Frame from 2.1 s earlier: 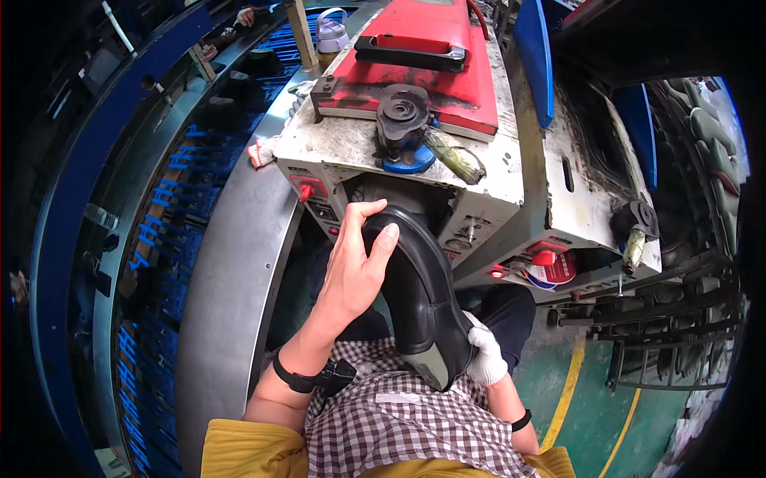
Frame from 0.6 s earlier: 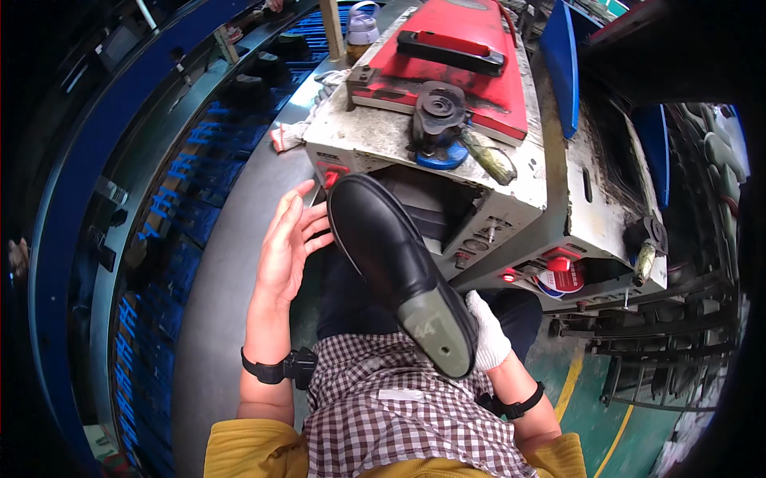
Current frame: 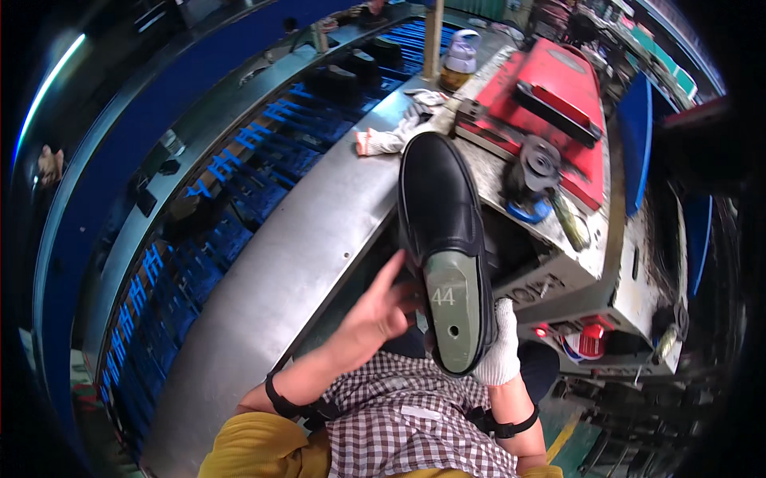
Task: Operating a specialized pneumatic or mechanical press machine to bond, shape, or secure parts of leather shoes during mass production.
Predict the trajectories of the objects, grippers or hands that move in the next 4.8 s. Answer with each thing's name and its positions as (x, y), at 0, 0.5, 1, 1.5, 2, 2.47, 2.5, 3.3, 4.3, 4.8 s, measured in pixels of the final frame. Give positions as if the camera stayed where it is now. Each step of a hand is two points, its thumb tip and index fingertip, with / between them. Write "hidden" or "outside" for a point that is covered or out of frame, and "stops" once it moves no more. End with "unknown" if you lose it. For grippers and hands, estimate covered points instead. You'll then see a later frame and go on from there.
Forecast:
black leather shoe on green last: (445, 253) (344, 183) (307, 138) (301, 113) stops
black leather shoe on green last: (189, 215) (189, 215) (189, 215) (189, 215) (172, 229) (222, 219) (233, 219) (693, 274) (689, 229) (699, 243)
left hand: (400, 314)/(403, 251) (321, 202)/(348, 193) (313, 117)/(311, 125) (289, 132)/(261, 135) (184, 209)/(168, 212) (205, 211)/(220, 215) (209, 214)/(226, 216) (672, 185)/(637, 100) unknown
right hand: (503, 294)/(451, 285) (388, 217)/(388, 189) (469, 258)/(456, 242) (469, 267)/(467, 262) (449, 278)/(443, 270) (454, 285)/(449, 273) (451, 283)/(446, 271) (713, 308)/(699, 250) (674, 242)/(681, 228) (673, 344)/(687, 322)

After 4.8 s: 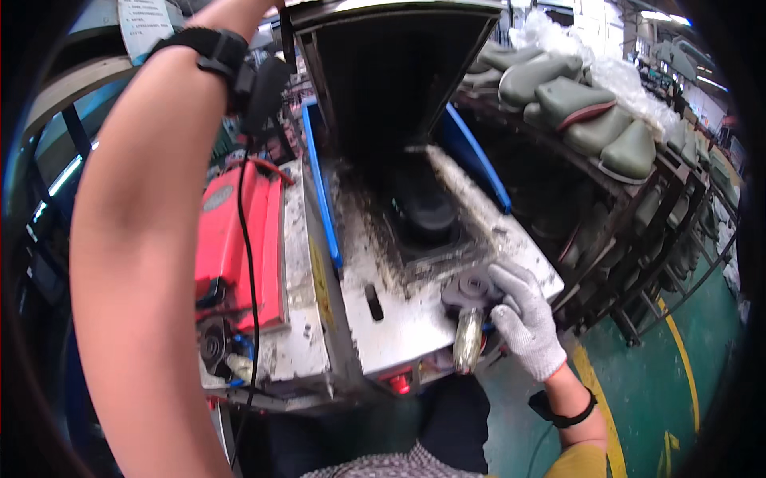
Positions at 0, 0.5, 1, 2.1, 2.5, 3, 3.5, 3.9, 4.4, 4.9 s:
red press lid with black handle: (389, 72) (449, 171) (422, 186) (427, 177) stops
left hand: outside (433, 126)/(419, 107) (445, 239)/(432, 234) (215, 293)/(208, 290) (224, 292)/(213, 290) stops
right hand: (495, 314)/(495, 272) (471, 372)/(488, 337) (454, 356)/(462, 337) (250, 375)/(241, 343) (245, 363)/(241, 336) stops

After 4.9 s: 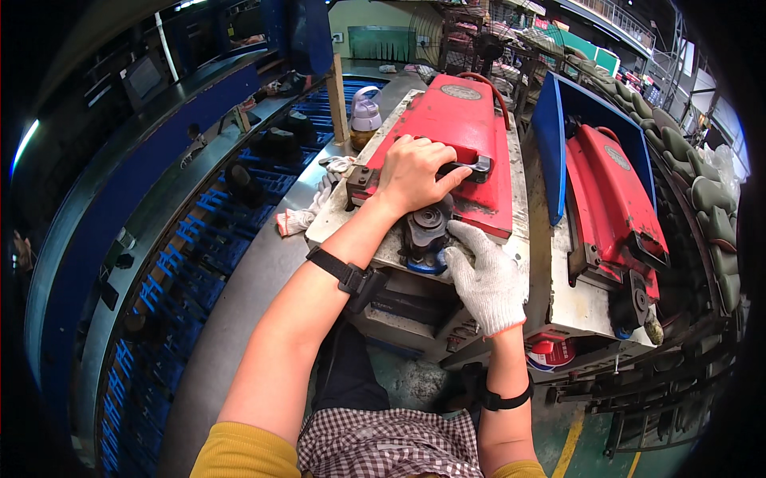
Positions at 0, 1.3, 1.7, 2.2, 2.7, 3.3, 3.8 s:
black leather shoe on green last: hidden hidden (443, 140) (483, 185) (416, 333) (365, 348) (248, 288)
red press lid with black handle: (451, 143) (474, 122) (474, 47) (476, 54) stops
left hand: (468, 173)/(450, 164) (466, 78)/(477, 59) (468, 59)/(464, 11) (358, 167)/(346, 128) (354, 318)/(340, 253) (304, 326)/(303, 286) (235, 293)/(252, 286)

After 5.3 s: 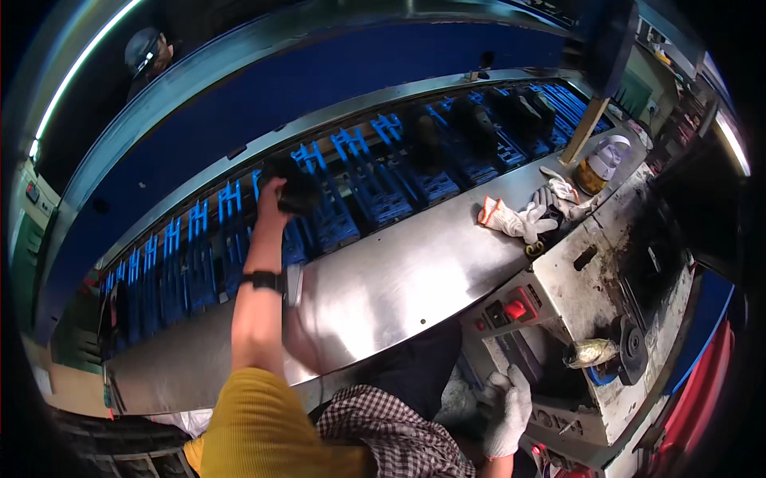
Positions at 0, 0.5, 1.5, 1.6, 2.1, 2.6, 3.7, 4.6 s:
black leather shoe on green last: (291, 189) (584, 287) (692, 278) (699, 277) hidden hidden hidden hidden
red press lid with black handle: (706, 197) (706, 197) (728, 211) (728, 209) (688, 251) (662, 262) (656, 268) (656, 268)
left hand: (285, 174)/(279, 179) (531, 298)/(550, 265) unknown
right hand: (515, 390)/(515, 368) (569, 372)/(627, 303) (649, 250)/(663, 251) (652, 255)/(665, 254) (568, 411)/(559, 383) (589, 376)/(575, 320) outside (690, 422)/(693, 417)

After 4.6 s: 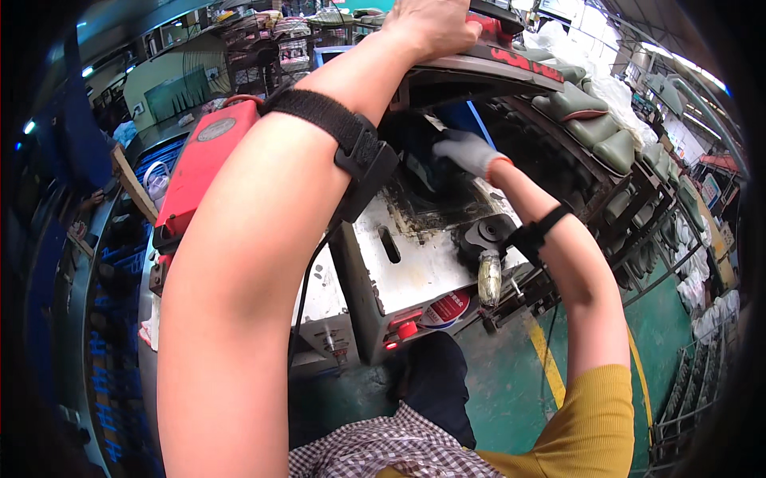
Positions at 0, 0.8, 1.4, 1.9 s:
black leather shoe on green last: (421, 153) (347, 382) (248, 439) (232, 453)
red press lid with black handle: (479, 66) (438, 69) stops
left hand: (471, 25)/outside (219, 325)/(185, 282) (186, 398)/(128, 361) (177, 407)/(127, 379)
right hand: (435, 149)/(442, 138) (462, 375)/(426, 317) (303, 429)/(286, 413) (288, 451)/(266, 438)

